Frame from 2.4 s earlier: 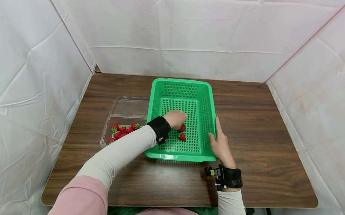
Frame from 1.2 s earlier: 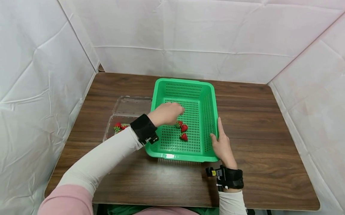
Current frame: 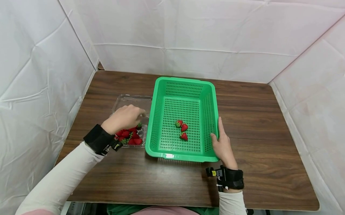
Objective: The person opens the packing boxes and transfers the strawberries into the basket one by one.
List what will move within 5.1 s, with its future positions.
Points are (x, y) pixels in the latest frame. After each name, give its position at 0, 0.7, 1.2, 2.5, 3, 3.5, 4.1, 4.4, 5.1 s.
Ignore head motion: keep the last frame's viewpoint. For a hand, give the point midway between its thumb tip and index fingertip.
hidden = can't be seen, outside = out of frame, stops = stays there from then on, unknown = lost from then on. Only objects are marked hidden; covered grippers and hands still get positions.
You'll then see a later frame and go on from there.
red strawberry: (138, 125) (138, 125) (139, 124) (143, 128) (142, 129) (139, 123) (138, 115) (141, 105) (163, 112)
left hand: (145, 118) (140, 124) (138, 126) (143, 127) (143, 129) (144, 120) (143, 117) (146, 107) (165, 112)

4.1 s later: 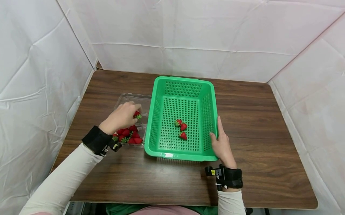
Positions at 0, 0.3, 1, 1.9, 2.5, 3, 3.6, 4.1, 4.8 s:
red strawberry: (137, 115) (140, 104) (163, 111) hidden hidden hidden hidden hidden (171, 121)
left hand: (142, 116) (145, 107) (164, 111) (179, 114) (180, 117) (180, 118) (180, 119) (179, 118) (173, 111)

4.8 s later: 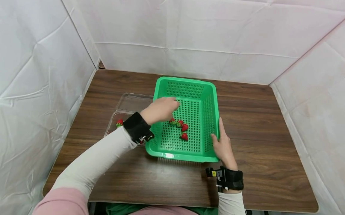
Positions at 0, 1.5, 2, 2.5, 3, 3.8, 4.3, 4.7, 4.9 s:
red strawberry: hidden (136, 128) (136, 128) (135, 126) (134, 124) (142, 106) (152, 105) (160, 103) (164, 103)
left hand: (175, 112) (140, 123) (137, 124) (137, 126) (138, 123) (146, 108) (156, 106) (162, 105) (166, 104)

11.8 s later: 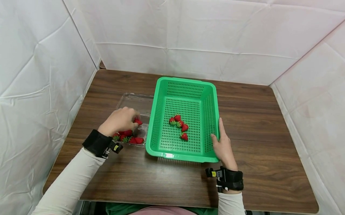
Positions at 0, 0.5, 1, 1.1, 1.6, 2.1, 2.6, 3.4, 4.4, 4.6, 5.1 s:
red strawberry: (137, 122) (142, 112) (158, 112) (161, 113) (169, 117) (169, 118) (169, 119) (177, 117) hidden hidden hidden
left hand: (141, 123) (145, 113) (161, 113) (164, 114) (169, 117) (170, 118) (170, 119) (174, 116) (186, 117) stops
right hand: (216, 125) (216, 125) (216, 126) (216, 125) (216, 124) (214, 119) (212, 118) (213, 110) stops

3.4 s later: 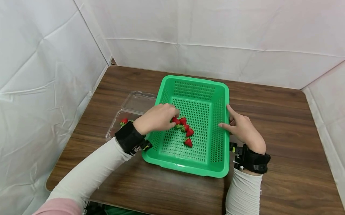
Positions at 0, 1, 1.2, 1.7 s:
left hand: (174, 119) (191, 120) (193, 120) (194, 120)

